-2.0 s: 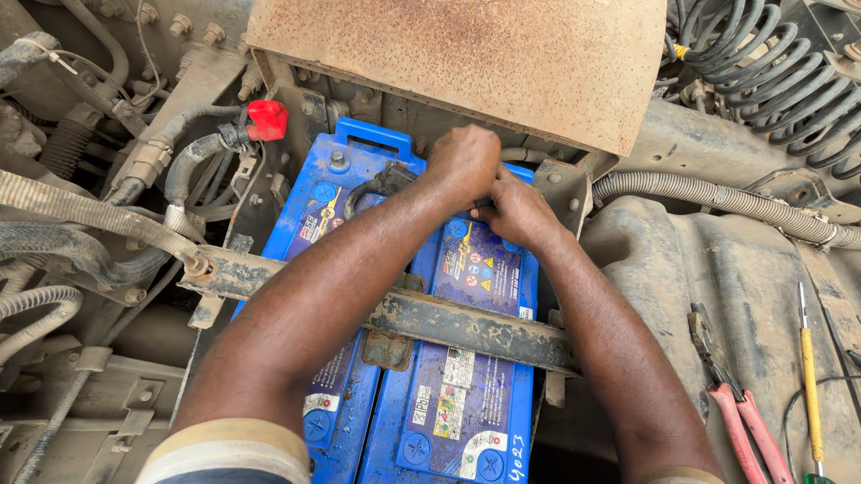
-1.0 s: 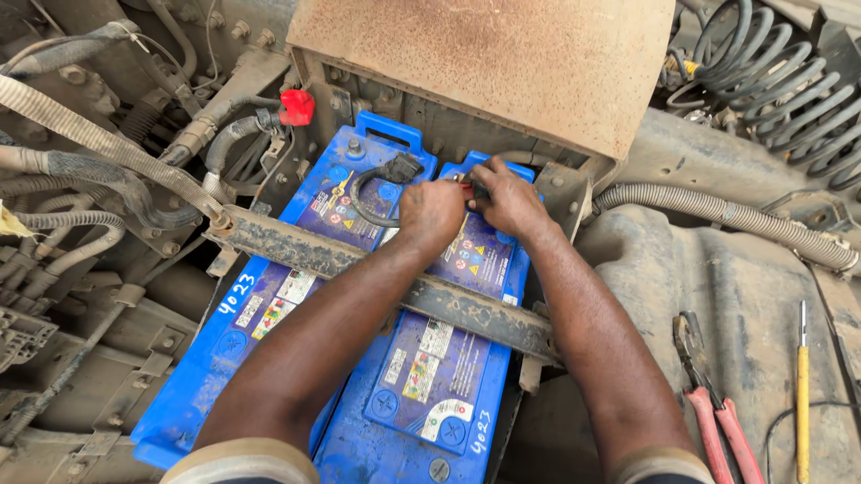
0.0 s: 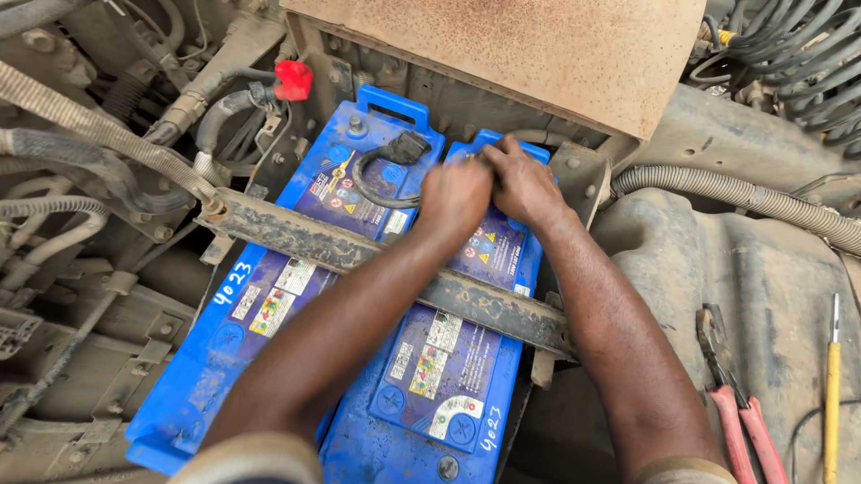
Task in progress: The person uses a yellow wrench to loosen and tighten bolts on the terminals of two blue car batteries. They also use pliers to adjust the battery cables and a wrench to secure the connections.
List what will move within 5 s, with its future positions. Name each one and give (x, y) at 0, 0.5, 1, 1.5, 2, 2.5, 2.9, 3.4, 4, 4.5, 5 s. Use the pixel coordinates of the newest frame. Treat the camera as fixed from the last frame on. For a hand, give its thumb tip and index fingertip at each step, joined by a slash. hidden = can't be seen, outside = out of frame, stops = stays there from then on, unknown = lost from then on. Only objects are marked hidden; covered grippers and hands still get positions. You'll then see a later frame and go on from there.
small silver wrench: hidden hidden hidden hidden hidden hidden (473, 138) (467, 154) (472, 135) (477, 117) (465, 126)
short battery cable with red cap: (377, 196) (471, 179) (472, 177) (381, 197) (472, 176) (472, 177) (472, 177) (471, 175) (366, 183) (479, 173) (479, 178)
left hand: (483, 165)/(476, 163) (473, 144)/(465, 132) (482, 129)/(481, 124) (477, 169)/(472, 169) (475, 144)/(469, 132) (488, 136)/(486, 126) (495, 127)/(482, 138) (484, 120)/(488, 107) (479, 156)/(473, 139) (475, 145)/(477, 140) (484, 156)/(478, 149)
right hand: (485, 188)/(481, 158) (483, 195)/(483, 156) (481, 192)/(481, 155) (489, 183)/(483, 157) (483, 193)/(485, 153) (482, 194)/(484, 154) (482, 193)/(484, 155) (480, 192)/(484, 156) (483, 187)/(486, 149) (502, 162)/(499, 158) (489, 173)/(489, 159)

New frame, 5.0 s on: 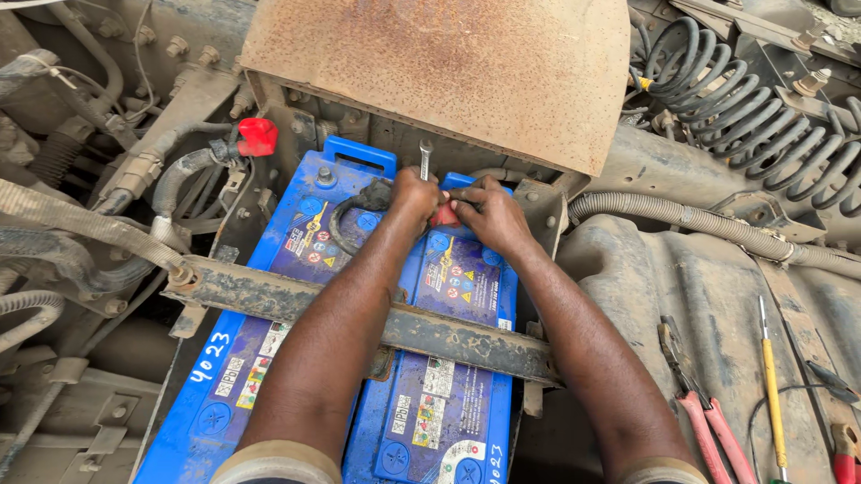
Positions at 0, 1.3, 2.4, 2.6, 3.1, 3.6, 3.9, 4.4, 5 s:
small silver wrench: (425, 164) (371, 153) (390, 153) (391, 149) (385, 155) (385, 158) (376, 147) (381, 149) (433, 170)
short battery cable with red cap: (444, 212) (441, 210) (392, 259) (456, 206) (455, 211) (454, 211) (451, 211) (456, 212) (436, 204)
left hand: (447, 191)/(440, 184) (385, 184)/(372, 172) (395, 178)/(390, 167) (397, 179)/(392, 168) (382, 165)/(374, 166) (389, 177)/(384, 173) (391, 183)/(380, 170) (390, 181)/(377, 171) (430, 189)/(433, 176)
right hand: (454, 208)/(452, 194) (454, 216)/(456, 189) (387, 180)/(394, 190) (390, 180)/(393, 179) (389, 172)/(393, 165) (383, 171)/(389, 167) (388, 170)/(399, 175) (398, 179)/(404, 175) (503, 222)/(507, 201)

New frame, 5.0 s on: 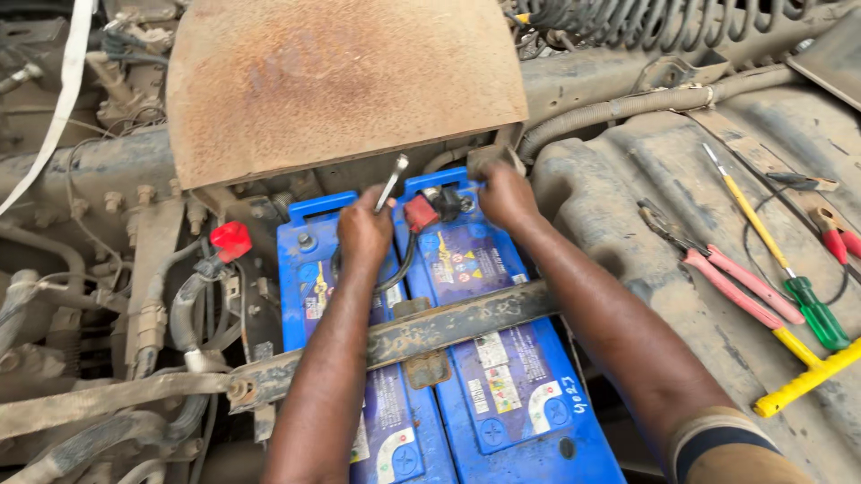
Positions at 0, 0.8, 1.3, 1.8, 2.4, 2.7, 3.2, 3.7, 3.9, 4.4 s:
small silver wrench: (390, 184) (435, 193) (439, 191) (432, 187) (424, 190) (432, 193) (423, 189) (431, 187) (438, 186) (444, 183)
black battery cable with terminal clamp: (448, 203) (469, 195) (453, 197) (461, 197) (457, 198) (460, 197) (463, 197) (459, 199) (461, 199) (467, 197)
left hand: (397, 201)/(393, 189) (441, 205)/(424, 191) (450, 207)/(433, 191) (446, 206)/(429, 192) (437, 207)/(421, 193) (444, 210)/(429, 192) (435, 202)/(420, 200) (445, 206)/(431, 201) (446, 204)/(430, 198) (458, 195)/(435, 184)
right hand: (471, 195)/(465, 176) (451, 210)/(446, 185) (454, 198)/(454, 190) (458, 203)/(451, 193) (452, 211)/(444, 195) (455, 204)/(445, 186) (454, 201)/(447, 185) (452, 193)/(453, 186) (452, 192)/(464, 186) (509, 202)/(509, 200)

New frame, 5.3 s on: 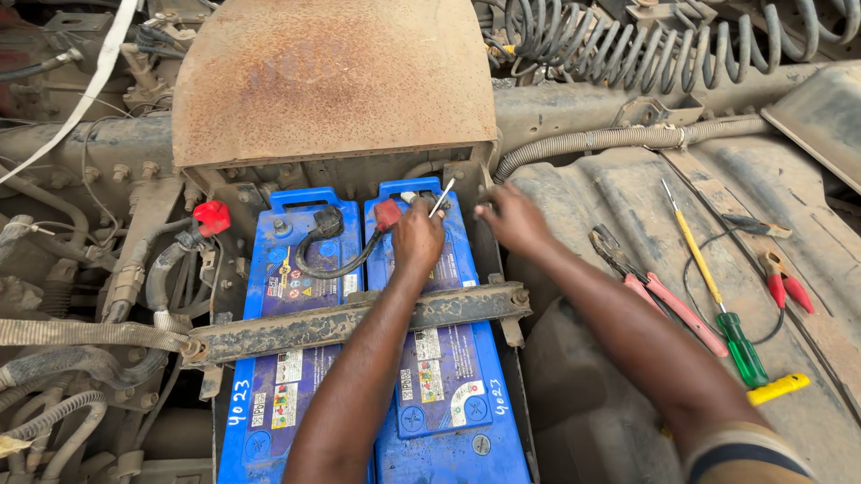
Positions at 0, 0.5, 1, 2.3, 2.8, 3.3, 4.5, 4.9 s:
small silver wrench: (440, 200) (415, 215) (422, 211) (437, 211) (439, 211) (424, 210) (438, 211) (439, 211)
pink-handled pliers: (639, 280) (634, 284) (499, 202) (460, 162) (481, 154) (466, 157) (462, 190) (467, 189)
left hand: (441, 212)/(429, 209) (411, 229)/(407, 235) (420, 228)/(417, 232) (434, 225)/(428, 228) (435, 225)/(431, 227) (426, 225)/(422, 228) (435, 227)/(429, 231) (436, 227)/(432, 228)
right hand: (478, 208)/(487, 197) (647, 323)/(654, 277) (524, 229)/(516, 175) (474, 199)/(469, 139) (482, 197)/(494, 137) (476, 193)/(478, 131) (480, 222)/(474, 163) (472, 216)/(489, 183)

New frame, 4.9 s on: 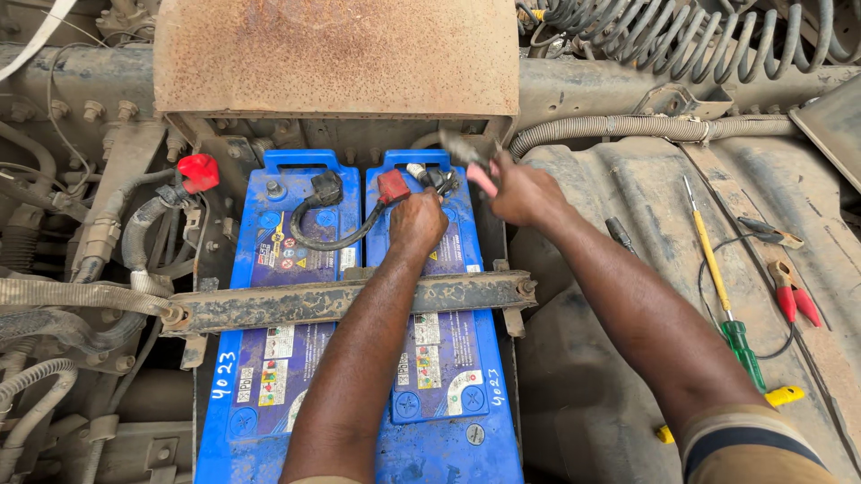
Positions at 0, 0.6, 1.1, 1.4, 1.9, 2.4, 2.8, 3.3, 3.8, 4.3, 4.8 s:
small silver wrench: (443, 186) (429, 184) (430, 185) (444, 184) (430, 190) (424, 190) (426, 195) (439, 186) (434, 160) (414, 165) (413, 168)
pink-handled pliers: (478, 167) (525, 94) (463, 178) (499, 118) (467, 187) (632, 163) (451, 192) (574, 194) (638, 261) stops
left hand: (438, 202)/(433, 203) (428, 205)/(426, 205) (429, 206)/(426, 206) (437, 206)/(433, 202) (428, 202)/(427, 198) (419, 212)/(415, 215) (425, 208)/(420, 211) (438, 196)/(428, 207) (435, 181)/(432, 178) (430, 185)/(420, 174) (425, 171)/(413, 156)
right hand: (479, 195)/(500, 162) (496, 140)/(536, 85) (480, 205)/(470, 160) (498, 169)/(514, 105) (480, 216)/(480, 170) (614, 211)/(650, 145) (460, 205)/(460, 162) (575, 237)/(584, 174) (533, 224)/(539, 206) (446, 196)/(453, 180) (434, 197)/(444, 187)

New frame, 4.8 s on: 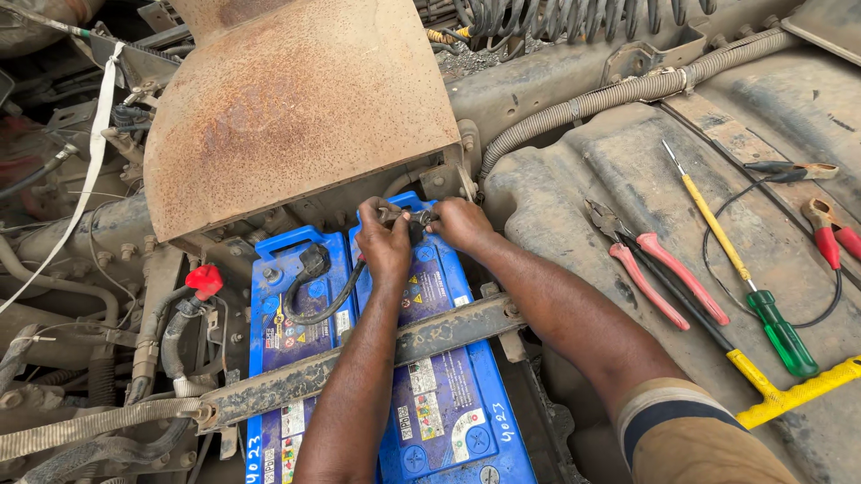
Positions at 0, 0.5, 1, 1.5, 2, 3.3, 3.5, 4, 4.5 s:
small silver wrench: (390, 214) (399, 211) (408, 209) (412, 205) stops
left hand: (404, 213)/(386, 203) (436, 183)/(432, 171) (407, 195)/(398, 185) (437, 177)/(434, 166) (414, 185)/(411, 169) (446, 165)/(454, 150) (420, 174)/(417, 159) (436, 180)/(432, 163) (414, 183)/(408, 172)

